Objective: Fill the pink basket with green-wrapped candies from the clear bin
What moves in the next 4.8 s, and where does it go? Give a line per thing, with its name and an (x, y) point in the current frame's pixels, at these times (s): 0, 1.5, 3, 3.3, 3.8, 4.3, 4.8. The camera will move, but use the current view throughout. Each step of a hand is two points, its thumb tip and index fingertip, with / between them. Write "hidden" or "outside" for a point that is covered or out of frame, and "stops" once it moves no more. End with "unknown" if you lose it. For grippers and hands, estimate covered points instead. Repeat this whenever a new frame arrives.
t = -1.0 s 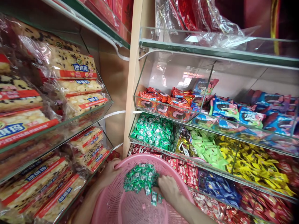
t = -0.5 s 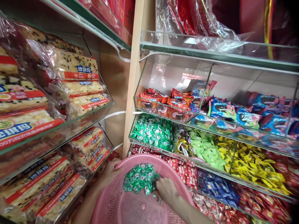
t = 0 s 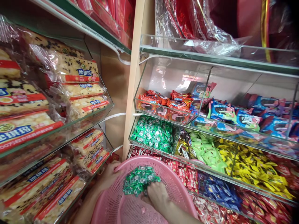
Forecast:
right hand: (146, 196)/(151, 195) (156, 150)/(150, 150) (161, 177)/(159, 179) (162, 179)/(158, 179) (159, 144)/(160, 145) (160, 144)/(161, 142) (152, 172)/(152, 171)

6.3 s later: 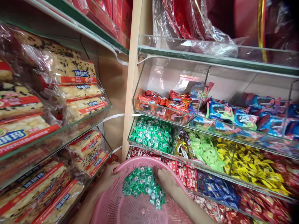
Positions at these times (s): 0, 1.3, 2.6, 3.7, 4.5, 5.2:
pink plastic basket: (143, 197) (144, 197) (142, 199) (142, 193) (140, 182) (142, 188)
right hand: (160, 178)/(157, 173) (157, 139)/(157, 135) (161, 174)/(156, 172) unknown

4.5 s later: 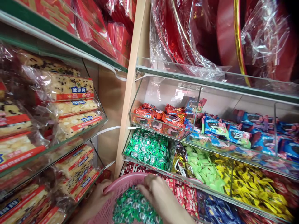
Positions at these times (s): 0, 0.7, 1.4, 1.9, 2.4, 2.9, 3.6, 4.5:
pink plastic basket: (133, 205) (135, 213) (134, 222) (134, 222) (135, 223) (136, 222) (137, 221) outside
right hand: (143, 184)/(146, 189) (157, 152)/(157, 153) (158, 200)/(157, 204) (160, 199)/(156, 198) (161, 198)/(153, 194) (153, 196)/(152, 197) (156, 151)/(156, 152) (161, 195)/(160, 197)

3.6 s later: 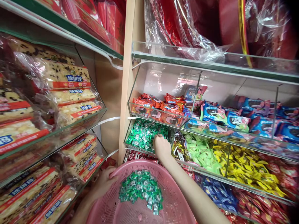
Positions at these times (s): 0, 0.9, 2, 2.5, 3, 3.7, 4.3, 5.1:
right hand: (156, 140)/(156, 141) (161, 178)/(160, 180) (162, 180)/(155, 175) (149, 159)/(150, 161) (155, 138)/(154, 140) (158, 173)/(156, 175) (160, 178)/(157, 179) (159, 176)/(154, 175)

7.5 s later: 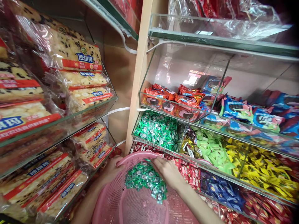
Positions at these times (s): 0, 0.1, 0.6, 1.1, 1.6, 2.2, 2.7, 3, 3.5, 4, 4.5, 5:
right hand: (155, 164)/(154, 166) (161, 167)/(159, 170) (169, 172)/(162, 172) (161, 169)/(161, 169) (157, 166)/(160, 167) (154, 134)/(155, 133) (160, 141)/(158, 141) (160, 160)/(158, 161) (165, 164)/(162, 165) (167, 167)/(164, 169) (167, 169)/(162, 168) (165, 168)/(160, 166)

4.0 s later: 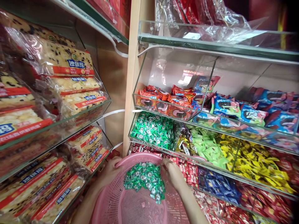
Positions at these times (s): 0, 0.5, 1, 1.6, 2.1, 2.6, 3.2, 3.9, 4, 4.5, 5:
right hand: (165, 167)/(162, 168) (165, 168)/(160, 168) (163, 168)/(158, 166) (163, 167)/(159, 166) (161, 167)/(158, 167) (159, 140)/(156, 140) (160, 141)/(156, 139) unknown

